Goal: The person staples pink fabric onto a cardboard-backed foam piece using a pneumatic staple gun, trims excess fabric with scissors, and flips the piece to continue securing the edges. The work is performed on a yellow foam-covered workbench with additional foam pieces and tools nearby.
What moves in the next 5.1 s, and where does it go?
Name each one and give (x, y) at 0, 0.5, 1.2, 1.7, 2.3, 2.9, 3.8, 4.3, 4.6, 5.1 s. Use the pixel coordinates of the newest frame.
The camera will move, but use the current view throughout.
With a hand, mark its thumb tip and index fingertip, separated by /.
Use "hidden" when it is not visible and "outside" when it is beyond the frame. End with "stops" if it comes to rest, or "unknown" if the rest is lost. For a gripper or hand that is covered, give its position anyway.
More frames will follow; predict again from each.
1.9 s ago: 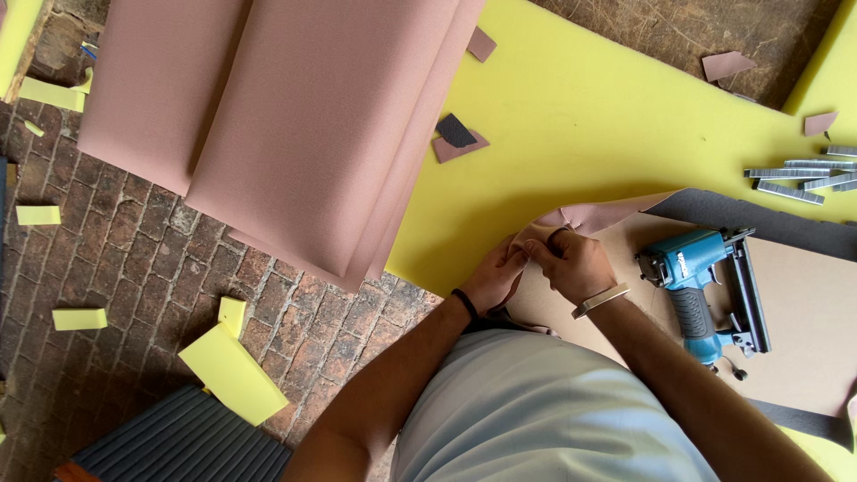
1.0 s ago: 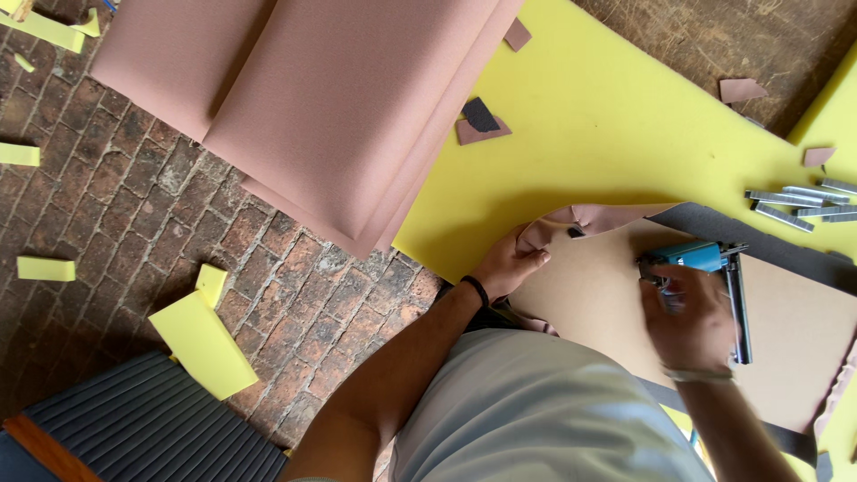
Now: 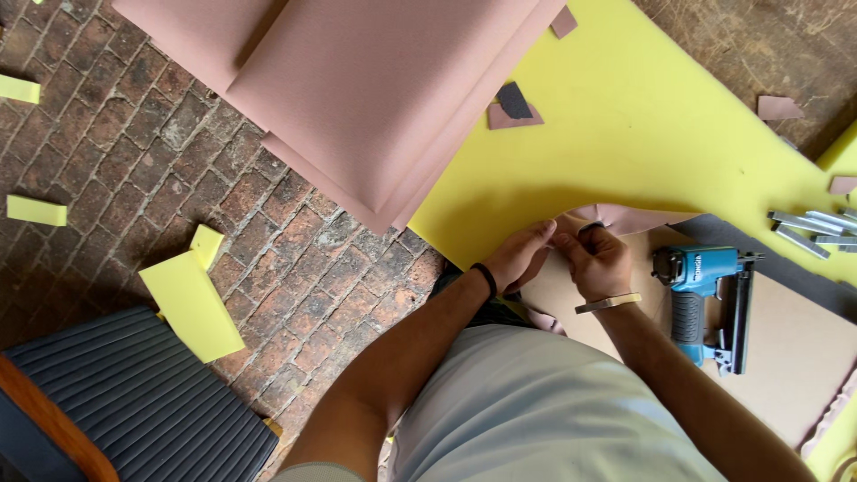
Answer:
blue pneumatic staple gun: (704, 295) (708, 290) (619, 256) (612, 270) (628, 311) (649, 295) (678, 312) stops
left hand: (562, 236)/(571, 231) (566, 243)/(566, 228) (578, 251)/(571, 216) (576, 270)/(568, 210) (570, 231)/(574, 230) (571, 251)/(570, 226) (542, 240)/(555, 232) (541, 245)/(552, 229) (541, 250)/(556, 240) (553, 233)/(548, 251)
right hand: (563, 236)/(571, 251) (660, 326)/(725, 299) (619, 288)/(639, 294) (616, 299)/(638, 299) (618, 335)/(633, 328) (634, 325)/(664, 290) (565, 242)/(558, 255) (552, 249)/(549, 268) (560, 245)/(550, 259) (554, 250)/(549, 267)

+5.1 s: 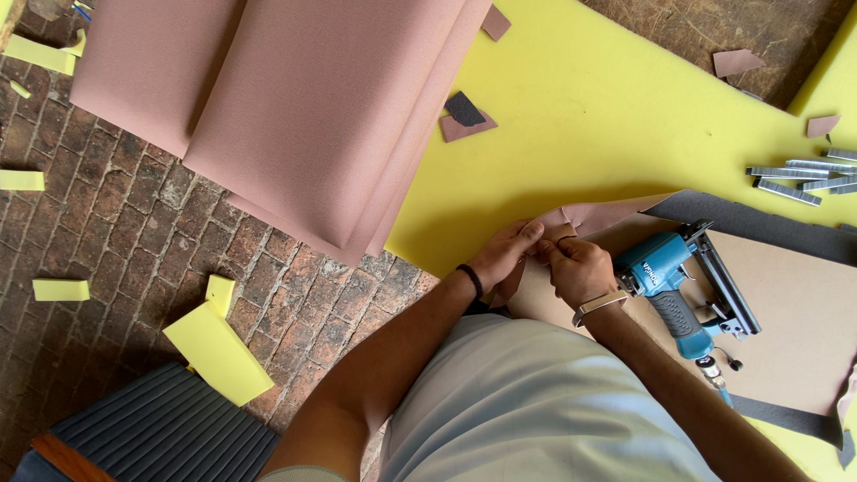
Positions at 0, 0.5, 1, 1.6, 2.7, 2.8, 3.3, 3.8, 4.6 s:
blue pneumatic staple gun: (680, 285) (672, 278) (615, 273) (612, 262) (736, 313) (736, 313) (736, 313) (736, 313) (635, 246)
board-backed foam panel with pink fabric: (686, 305) (690, 308) (692, 307) (691, 307) (703, 297) (708, 295) (700, 283) (708, 281) (719, 276)
left hand: (542, 226)/(543, 244) (550, 251)/(545, 222) (556, 252)/(548, 219) (560, 253)/(553, 215) (524, 231)/(559, 221) (525, 217)/(560, 222) (520, 241)/(539, 234) (526, 235)/(539, 229) (553, 225)/(540, 215)
right hand: (545, 244)/(543, 261) (635, 309)/(699, 267) (606, 300)/(622, 287) (609, 286)/(626, 285) (520, 298)/(548, 309) (524, 286)/(541, 303) (524, 250)/(531, 262) (537, 230)/(540, 238) (644, 263)/(663, 263)

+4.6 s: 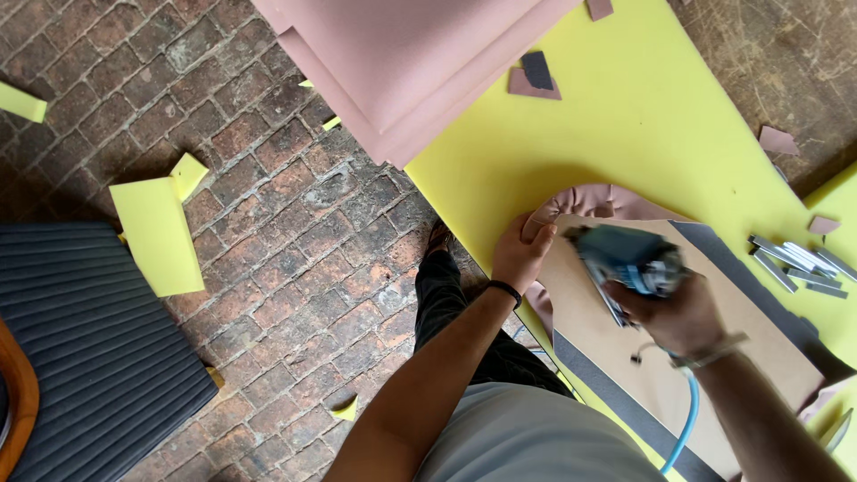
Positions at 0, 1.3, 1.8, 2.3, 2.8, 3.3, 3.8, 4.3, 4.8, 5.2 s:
blue pneumatic staple gun: (629, 262) (660, 287) (660, 290) (660, 290) (660, 290) (660, 290) (655, 269) (605, 228) stops
left hand: (551, 230)/(541, 218) (500, 208)/(526, 206) (479, 200)/(535, 209) (508, 232)/(532, 220) (512, 230)/(520, 212) (520, 223)/(530, 213) (529, 217)/(535, 222) (544, 216)/(552, 211) (551, 214)/(558, 204) (551, 213)/(558, 206)
right hand: (618, 293)/(633, 300) (615, 314)/(649, 279) (511, 256)/(519, 255) (537, 244)/(540, 243) (525, 239)/(534, 238) (533, 222)/(537, 223) (625, 304)/(673, 269) (617, 253)/(620, 232) (623, 252)/(626, 234) (622, 250)/(631, 233)

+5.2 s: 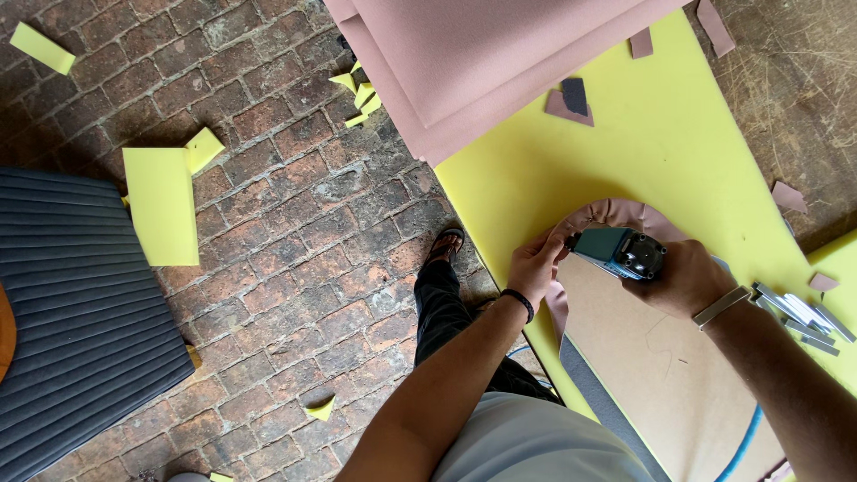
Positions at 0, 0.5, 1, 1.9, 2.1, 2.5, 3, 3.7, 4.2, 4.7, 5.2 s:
blue pneumatic staple gun: (619, 253) (684, 283) (677, 310) (677, 310) (677, 310) (651, 299) (511, 317) (504, 316) (486, 317) (489, 293) (493, 310)
board-backed foam panel with pink fabric: (680, 359) (666, 351) (675, 350) (670, 353) (671, 356) (658, 360) (653, 362) (650, 360) (640, 355) stops
left hand: (561, 236)/(568, 231) (555, 235)/(561, 231) (511, 226)/(554, 224) (526, 252)/(530, 251) (526, 248)/(527, 249) (526, 235)/(529, 239) (528, 251)/(532, 253) (529, 255)/(528, 242) (518, 270)/(517, 251) (527, 264)/(534, 247) (531, 252)/(534, 237)
right hand: (626, 281)/(637, 266) (654, 312)/(698, 278) (531, 276)/(546, 267) (534, 265)/(536, 256) (571, 284)/(574, 274) (598, 307)/(667, 284) (465, 327)/(465, 344) (459, 307)/(463, 316) (442, 306)/(437, 317) (451, 285)/(453, 298) (451, 300)/(458, 306)

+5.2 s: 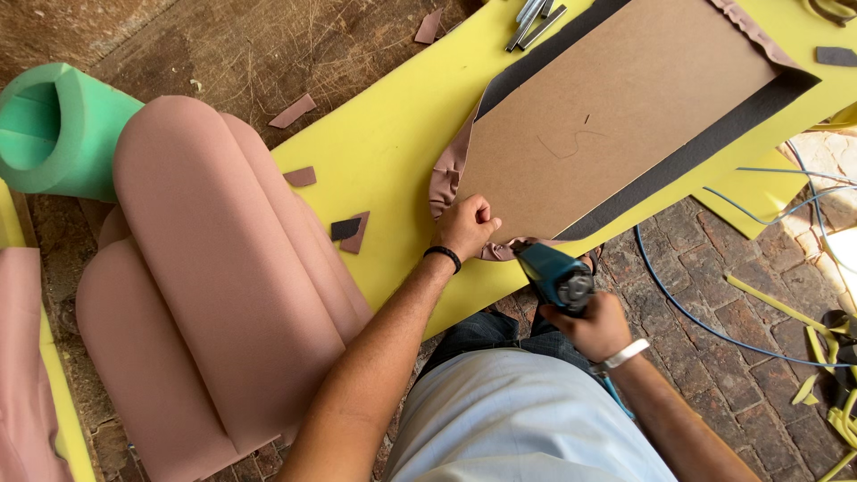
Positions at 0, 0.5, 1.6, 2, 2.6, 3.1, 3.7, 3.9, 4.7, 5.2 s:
blue pneumatic staple gun: (554, 277) (708, 219) (742, 122) (801, 101) (812, 120) outside outside stops
board-backed foam panel with pink fabric: (600, 120) (579, 133) (581, 124) (581, 124) (581, 124) (570, 129) (583, 123) (596, 116) (596, 116) (585, 135)
large metal scissors: hidden outside outside outside outside outside outside (734, 20) (743, 51) (635, 89)
left hand: (498, 225)/(483, 223) (491, 232)/(485, 230) (704, 220)/(656, 160) (747, 193)/(706, 133) (711, 128)/(734, 142) (643, 179)/(637, 170) (611, 189)/(610, 188) (686, 193)/(689, 186) (613, 56)/(597, 68) (609, 55)/(597, 72)
right hand: (548, 311)/(555, 302) (697, 247)/(659, 216) (720, 165)/(702, 171) (742, 159)/(720, 154) (795, 159)/(734, 133) (808, 48)/outside (737, 66)/(735, 37) (724, 86)/(724, 71) (705, 132)/(715, 151) (619, 150)/(598, 182)

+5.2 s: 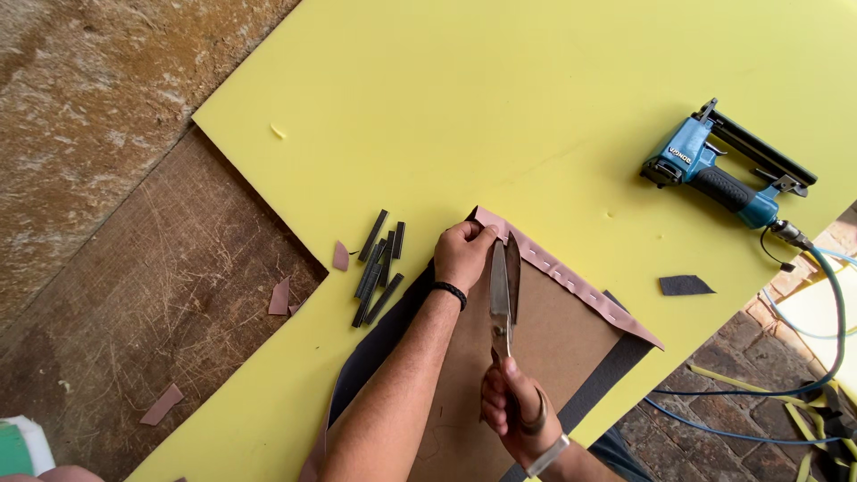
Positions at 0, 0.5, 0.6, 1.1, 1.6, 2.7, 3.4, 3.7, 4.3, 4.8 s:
board-backed foam panel with pink fabric: (469, 368) (468, 371) (466, 370) (455, 378) (451, 403) (431, 367) (419, 366) (422, 372) (437, 389) (443, 383)
large metal scissors: (502, 325) (496, 316) (499, 318) (561, 288) (569, 266) (746, 429) (690, 397) (718, 388) (695, 366) (590, 170)
left hand: (493, 228)/(487, 242) (489, 227)/(485, 239) (487, 228)/(483, 240) (480, 239)/(480, 249) (471, 251)/(469, 266) (623, 348)/(621, 353) (598, 330)/(600, 336) (598, 337)/(604, 342) (618, 378)/(629, 393) (598, 430)/(584, 440)
right hand: (513, 360)/(503, 390) (492, 344)/(496, 380) (494, 345)/(503, 380) (586, 309)/(607, 343) (587, 292)/(619, 300) (772, 473)/(773, 477) (698, 442)/(729, 451) (748, 413)/(776, 426) (732, 385)/(750, 385) (590, 208)/(601, 201)

